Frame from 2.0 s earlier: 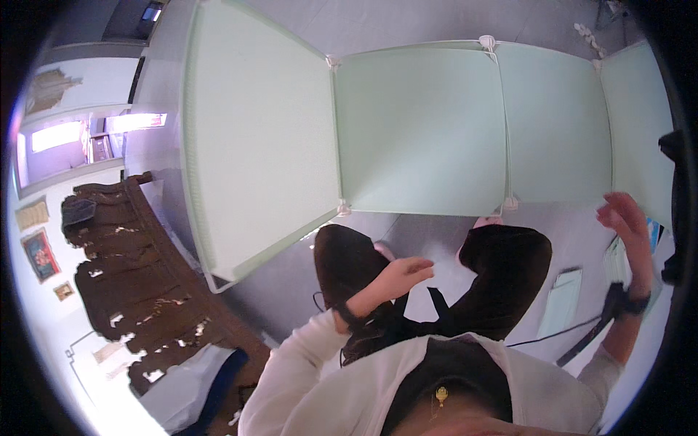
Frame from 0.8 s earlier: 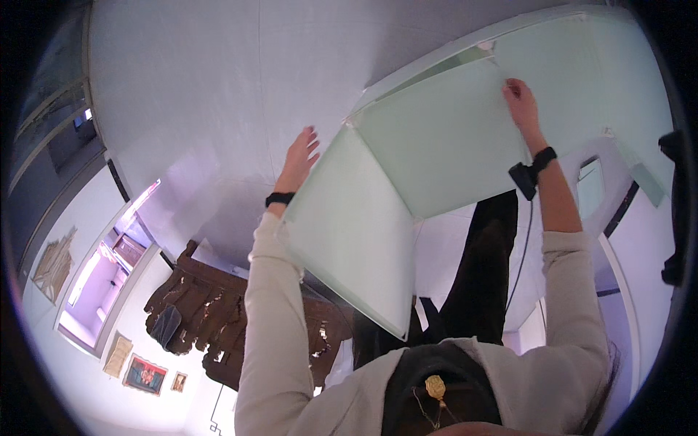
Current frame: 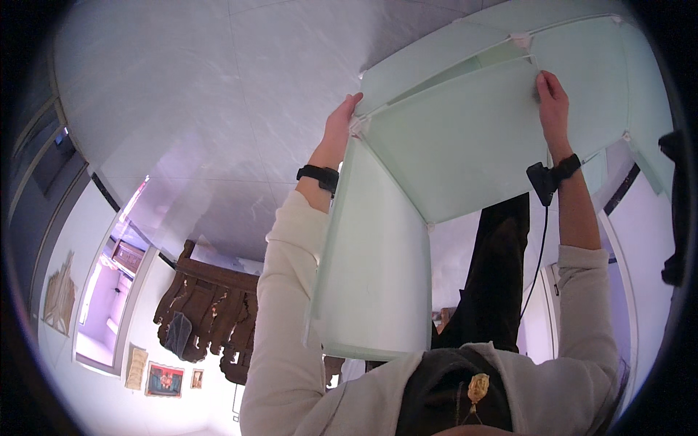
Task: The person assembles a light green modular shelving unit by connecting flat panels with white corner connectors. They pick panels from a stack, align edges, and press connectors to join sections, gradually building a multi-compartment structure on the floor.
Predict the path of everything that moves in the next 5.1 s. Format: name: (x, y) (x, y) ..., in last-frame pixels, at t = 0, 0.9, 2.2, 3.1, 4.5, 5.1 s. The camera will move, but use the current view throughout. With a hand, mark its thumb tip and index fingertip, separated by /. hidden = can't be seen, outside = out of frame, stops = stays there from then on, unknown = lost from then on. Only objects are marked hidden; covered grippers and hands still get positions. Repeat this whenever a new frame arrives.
light green modular shelving unit: (513, 131) (517, 130) (482, 117) (482, 119) (474, 104) (496, 126)
left hand: (347, 96)/(366, 97) (349, 101)/(366, 102) (489, 43)/(477, 46) (500, 46)/(492, 40) (521, 195)/(516, 193) (517, 177)/(519, 171)
right hand: (540, 76)/(537, 73) (534, 72)/(532, 71) (508, 123)/(510, 114) (505, 125)/(509, 110) (534, 176)/(523, 168) (533, 174)/(530, 164)

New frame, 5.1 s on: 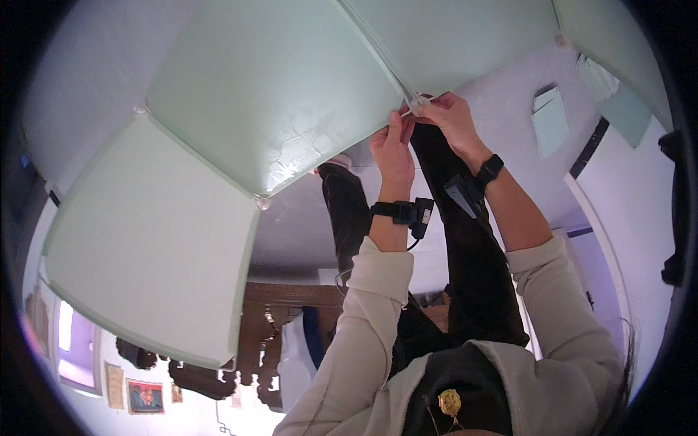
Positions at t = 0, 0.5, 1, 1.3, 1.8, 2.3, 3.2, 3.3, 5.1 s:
light green modular shelving unit: (365, 60) (387, 59) (381, 61) (396, 59) (403, 63) (382, 44) (358, 30) (355, 34) (385, 14)
left hand: (392, 114)/(398, 106) (398, 110)/(402, 100) (259, 203)/(253, 198) (232, 203)/(236, 195) (238, 215)/(244, 205) (247, 198)/(256, 188) outside outside (311, 204)/(316, 191)
right hand: (418, 104)/(417, 95) (427, 105)/(424, 99) (449, 69)/(436, 70) (434, 67)/(431, 67) (429, 68)/(430, 69) (433, 69)/(424, 75) (447, 78)/(420, 74) (446, 77)/(420, 73) outside

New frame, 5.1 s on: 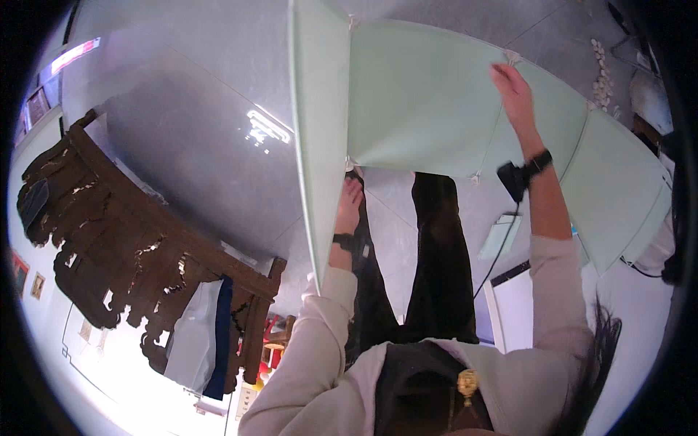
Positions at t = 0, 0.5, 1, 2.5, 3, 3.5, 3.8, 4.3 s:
light green modular shelving unit: (480, 114) (497, 128) (491, 125) (538, 103) stops
left hand: (348, 187)/(353, 180) (344, 161)/(346, 152) (343, 163)/(349, 154) (406, 259)/(399, 254) (477, 273)/(463, 269) (523, 270)/(513, 266) (540, 264)/(531, 261) (519, 287)/(512, 286)
right hand: (494, 76)/(495, 67) (411, 36)/(415, 22) (406, 27)/(408, 24) (459, 292)/(454, 292) (497, 299)/(491, 299) (533, 303)/(529, 304) (553, 293)/(553, 291) (556, 273)/(558, 273)

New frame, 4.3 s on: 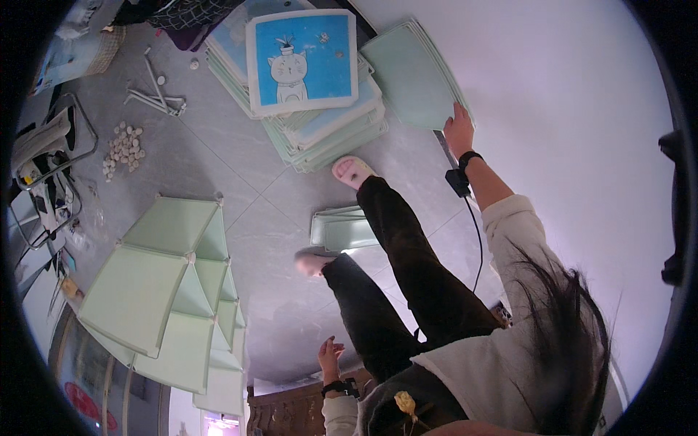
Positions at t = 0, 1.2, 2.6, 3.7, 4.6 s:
light green square panel: (414, 78) (410, 82) (403, 97) (276, 418) (212, 407)
left hand: (328, 340)/(333, 337) (332, 332)/(336, 327) (341, 329)/(344, 323) (306, 435)/(301, 431) (241, 428)/(237, 425)
right hand: (452, 119)/(457, 104) (451, 108)/(458, 105) (430, 123)/(437, 116) outside (203, 430)/(195, 423)

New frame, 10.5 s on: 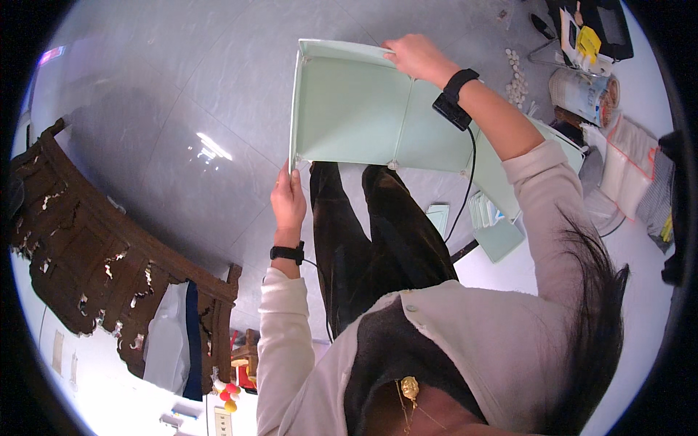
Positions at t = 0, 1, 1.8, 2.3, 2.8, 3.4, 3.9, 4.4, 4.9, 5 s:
light green modular shelving unit: (431, 131) (432, 124) (429, 121) (444, 110) stops
light green square panel: (352, 54) (370, 57) (370, 54) (431, 99) stops
left hand: (294, 171)/(289, 161) (295, 163)/(288, 153) (291, 162)/(278, 153) (372, 238)/(366, 225) (394, 242)/(390, 232) (457, 271)/(447, 264) (489, 256)/(482, 249) (464, 281)/(457, 280) (486, 273)/(479, 270) (486, 273)/(479, 270)
right hand: (389, 55)/(386, 50) (439, 69)/(439, 61) (434, 63)/(431, 54) (474, 190)/(475, 180) (425, 302)/(422, 299) (447, 313)/(441, 315) (489, 294)/(488, 291) (495, 257)/(496, 256) stops

